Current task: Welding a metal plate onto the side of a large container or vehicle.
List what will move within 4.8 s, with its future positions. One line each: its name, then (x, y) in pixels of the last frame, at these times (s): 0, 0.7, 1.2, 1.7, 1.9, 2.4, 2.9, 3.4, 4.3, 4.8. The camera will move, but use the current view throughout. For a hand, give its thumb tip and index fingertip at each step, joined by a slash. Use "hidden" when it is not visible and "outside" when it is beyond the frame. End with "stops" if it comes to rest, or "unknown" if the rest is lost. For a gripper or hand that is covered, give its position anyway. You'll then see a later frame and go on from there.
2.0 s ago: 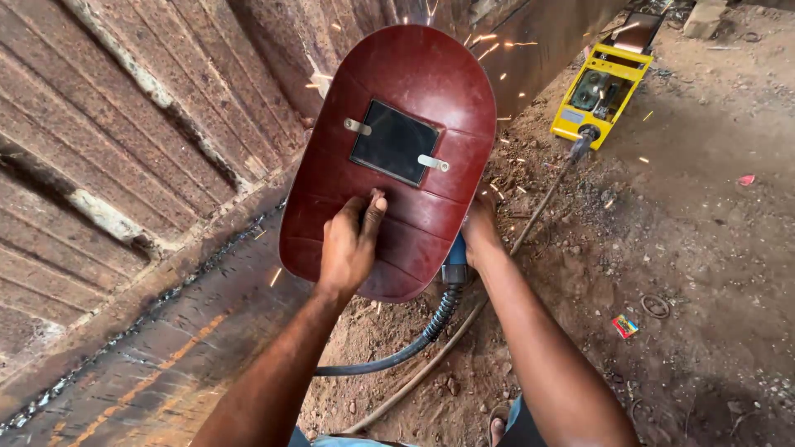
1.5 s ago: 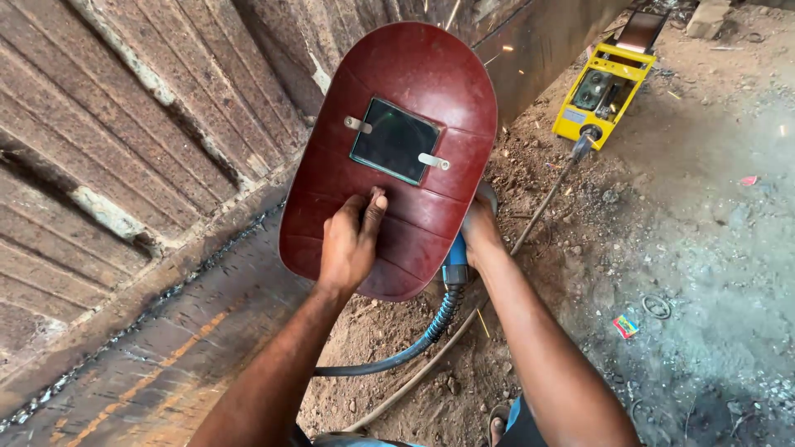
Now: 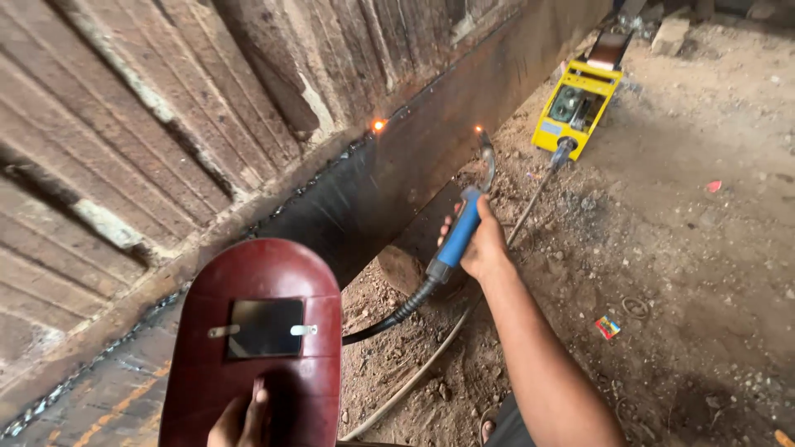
red handheld welding shield: (257, 354) (303, 335) (297, 347) (306, 338) (300, 339) (282, 218) (289, 163) (309, 165) (390, 185) (389, 185)
blue-handled welding torch with hose: (460, 230) (455, 239) (456, 234) (471, 241) (474, 245) (451, 251) (450, 253) (444, 249) (448, 277) (447, 279)
left hand: (263, 389)/(269, 395) (302, 360)/(303, 356) (290, 371)/(291, 365) (297, 362)/(296, 358) (290, 355)/(297, 357) (287, 253)/(292, 275) (296, 198)/(297, 230) (312, 202)/(312, 229) (383, 220)/(371, 232) (384, 219)/(374, 229)
right hand: (485, 196)/(457, 208) (482, 209)/(454, 216) (476, 204)/(447, 215) (499, 209)/(470, 219) (497, 216)/(467, 226) (473, 211)/(438, 232) (463, 210)/(431, 236) (459, 207)/(429, 234) (445, 223)/(432, 230) (440, 224)/(425, 229)

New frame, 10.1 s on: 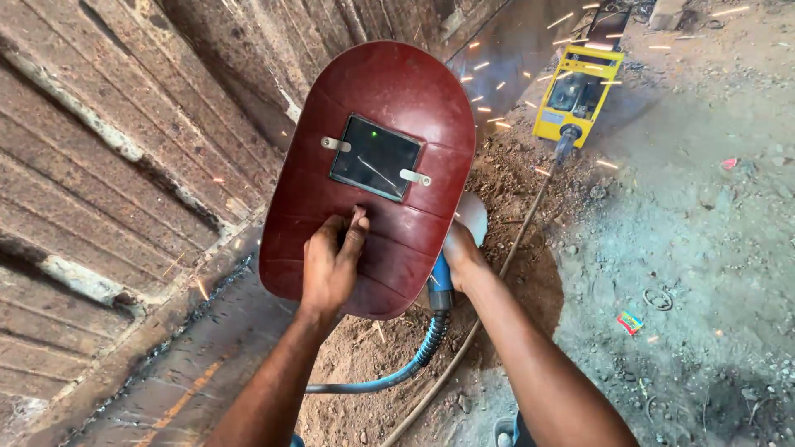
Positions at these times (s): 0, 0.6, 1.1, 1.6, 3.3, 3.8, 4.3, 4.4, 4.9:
red handheld welding shield: (369, 180) (367, 180) (371, 179) (371, 179) hidden hidden hidden (298, 310) (250, 158)
blue-handled welding torch with hose: (440, 271) (442, 268) (442, 270) (445, 267) (459, 249) (469, 255) (459, 225) (459, 226) (444, 232)
right hand: (430, 215)/(417, 222) (433, 211)/(417, 222) (431, 212)/(417, 218) (436, 212)/(421, 220) (489, 220)/(463, 231) (500, 229)/(471, 233) (490, 191)/(454, 201) (488, 188)/(451, 202) (464, 191)/(432, 215)

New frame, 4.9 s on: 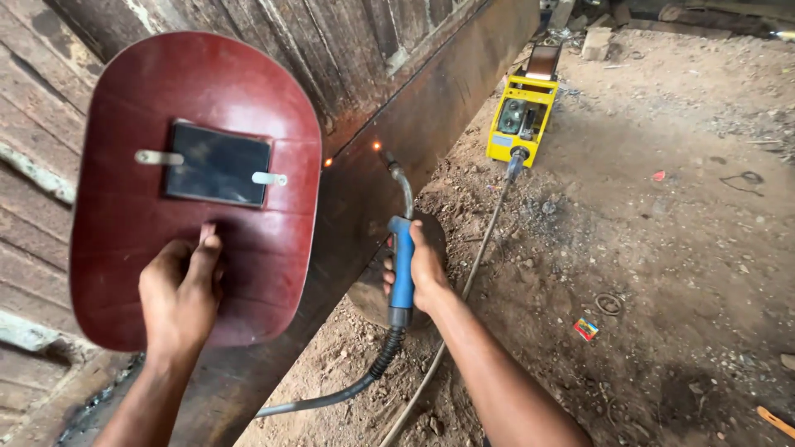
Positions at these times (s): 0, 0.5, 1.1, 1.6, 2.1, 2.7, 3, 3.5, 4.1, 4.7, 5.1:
red handheld welding shield: (196, 190) (189, 181) (205, 185) (227, 185) (340, 208) (337, 208) (335, 209) (332, 204) (332, 206) (233, 175) (216, 176)
blue-handled welding torch with hose: (401, 262) (395, 268) (393, 268) (394, 267) (406, 305) (404, 306) (404, 306) (405, 300) (406, 302) (404, 266) (403, 267)
left hand: (210, 236)/(215, 271) (209, 223)/(210, 259) (222, 228)/(222, 262) (239, 227)/(243, 256) (328, 248)/(322, 250) (328, 251)/(319, 257) (327, 252)/(318, 258) (323, 251)/(314, 264) (323, 250)/(315, 264) (251, 216)/(256, 247) (237, 214)/(248, 241)
right hand: (419, 221)/(389, 246) (406, 223)/(378, 253) (406, 224)/(379, 255) (407, 224)/(379, 254) (405, 240)/(392, 247) (397, 242)/(380, 250) (397, 245)/(380, 253) (399, 240)/(384, 247) (401, 240)/(385, 248) (417, 224)/(384, 252) (415, 223)/(386, 253)

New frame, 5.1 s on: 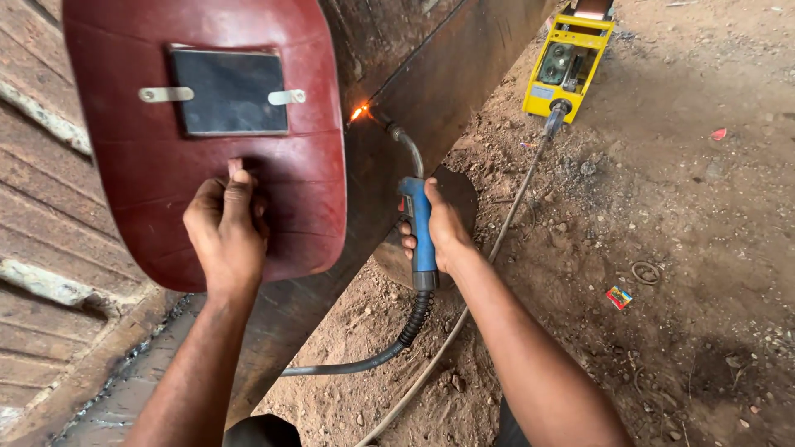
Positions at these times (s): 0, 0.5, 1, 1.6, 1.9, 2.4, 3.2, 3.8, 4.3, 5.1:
red handheld welding shield: (211, 124) (342, 152) (355, 157) stops
blue-handled welding torch with hose: (420, 225) (424, 256) (425, 266) stops
left hand: (238, 168)/(252, 199) (333, 201)/(332, 217) (343, 210)/(339, 224) stops
right hand: (433, 178)/(402, 210) (424, 189)/(403, 209) (419, 197)/(401, 202) (418, 198)/(403, 202) (424, 197)/(403, 204) (419, 196)/(402, 204) (415, 202)/(397, 209) (422, 199)/(403, 209) (417, 199)/(398, 206) (418, 203)/(402, 210)

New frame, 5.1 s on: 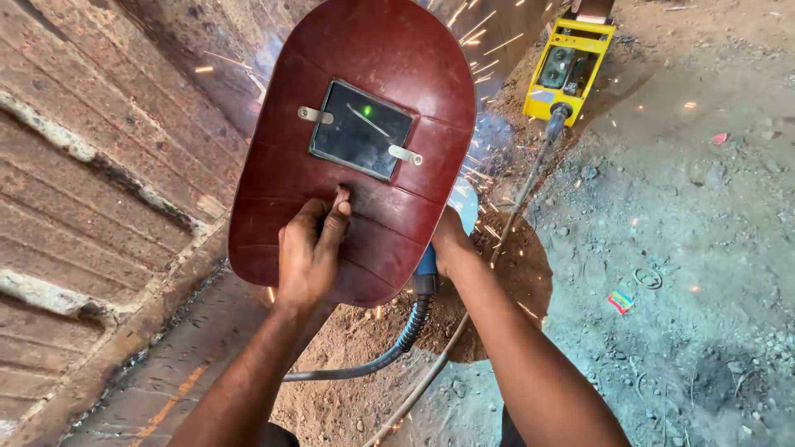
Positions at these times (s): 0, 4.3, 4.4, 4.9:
red handheld welding shield: (353, 150) (393, 257) stops
blue-handled welding torch with hose: (426, 261) (483, 248) stops
left hand: (344, 202)/(341, 224) (303, 445)/(279, 414) (305, 441)/(281, 413) (314, 444)/(293, 416)
right hand: (417, 198)/(401, 205) (458, 236)/(469, 222) stops

